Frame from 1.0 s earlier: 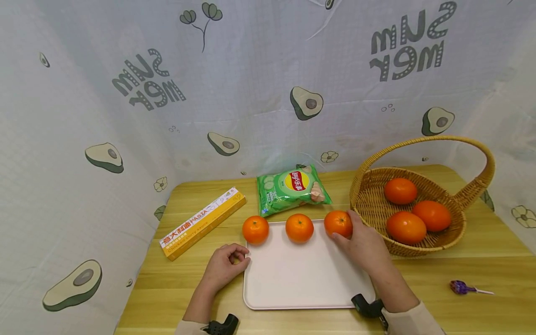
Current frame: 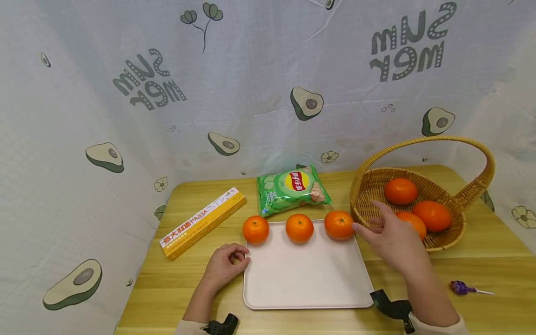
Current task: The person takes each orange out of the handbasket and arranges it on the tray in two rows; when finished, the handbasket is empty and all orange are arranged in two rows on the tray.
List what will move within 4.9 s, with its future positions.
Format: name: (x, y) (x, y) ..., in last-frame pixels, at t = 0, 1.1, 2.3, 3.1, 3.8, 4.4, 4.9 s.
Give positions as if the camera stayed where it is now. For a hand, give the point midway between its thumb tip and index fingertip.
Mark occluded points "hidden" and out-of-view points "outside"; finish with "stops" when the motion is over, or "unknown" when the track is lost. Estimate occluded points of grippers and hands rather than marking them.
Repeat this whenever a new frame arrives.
orange: (410, 225) (410, 225) (406, 227) (405, 227) (405, 228) (399, 222) (395, 216)
right hand: (372, 213) (417, 213) (415, 219) (412, 221) (412, 224) (408, 218) (407, 213)

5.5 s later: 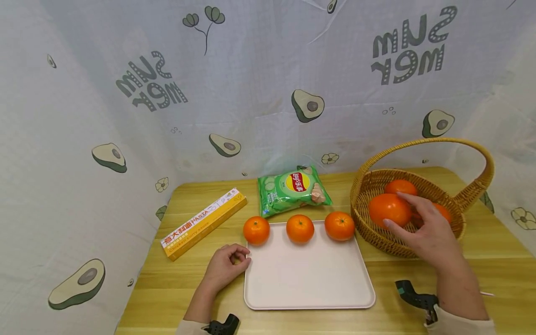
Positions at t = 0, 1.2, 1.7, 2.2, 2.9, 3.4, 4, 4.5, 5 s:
orange: (390, 210) (347, 229) (329, 241) (315, 248) (292, 258) (278, 268) (267, 275) (260, 284) (257, 290)
right hand: (403, 211) (355, 227) (331, 240) (318, 249) (295, 262) (280, 272) (272, 279) (265, 288) (263, 292)

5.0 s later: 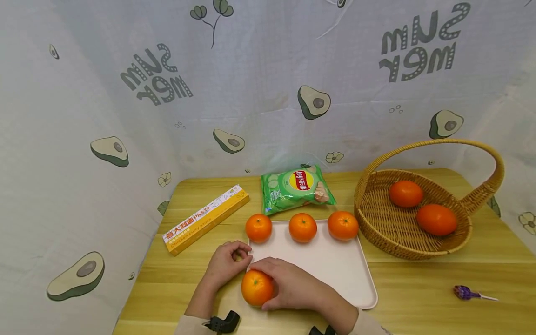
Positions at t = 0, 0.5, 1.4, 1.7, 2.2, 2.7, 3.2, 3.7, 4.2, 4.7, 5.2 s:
right hand: (264, 290) (264, 292) (280, 281) (297, 274) (333, 257) (376, 239) (408, 228) (425, 224) (429, 221) stops

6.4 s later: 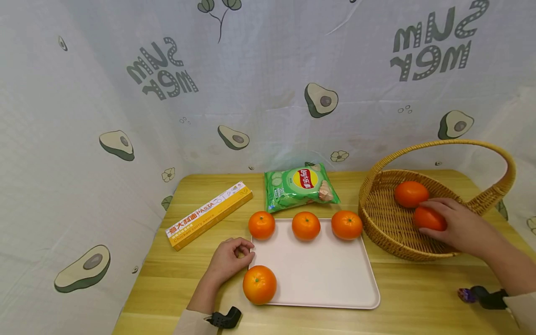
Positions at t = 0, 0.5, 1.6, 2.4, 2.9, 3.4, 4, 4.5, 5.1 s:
orange: (431, 219) (418, 215) (378, 230) (347, 244) (335, 252) (327, 255) (314, 274) (310, 285) (309, 287)
right hand: (433, 221) (421, 217) (379, 233) (347, 246) (339, 244) (331, 254) (318, 277) (315, 291) (313, 292)

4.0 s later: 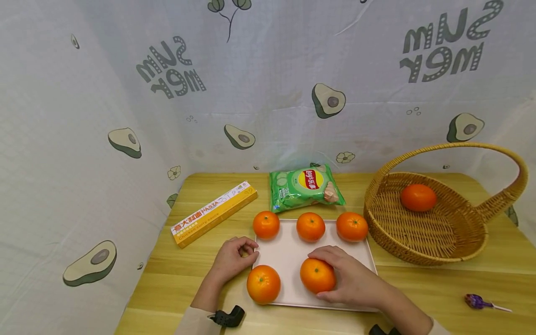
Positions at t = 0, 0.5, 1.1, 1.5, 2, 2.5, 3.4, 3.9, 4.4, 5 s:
orange: (318, 275) (314, 286) stops
right hand: (322, 278) (319, 292) (317, 294) (319, 292) (339, 272) (377, 244) (423, 194) (432, 192) (434, 194) (426, 195)

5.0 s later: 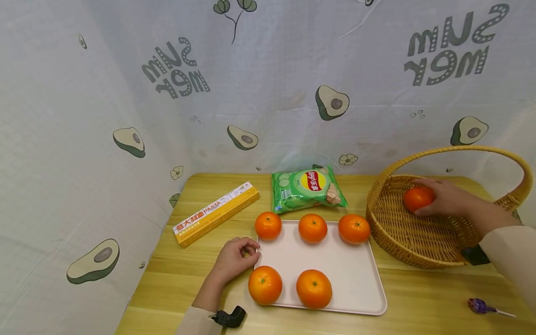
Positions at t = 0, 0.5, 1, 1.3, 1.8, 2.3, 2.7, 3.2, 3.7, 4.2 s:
orange: (419, 199) (418, 199) (418, 200) (416, 198) (412, 201) (409, 207) (407, 214) (400, 222) (390, 235) (367, 250)
right hand: (429, 198) (429, 199) (429, 200) (425, 199) (421, 202) (418, 210) (415, 216) (410, 225) (396, 239) (379, 254)

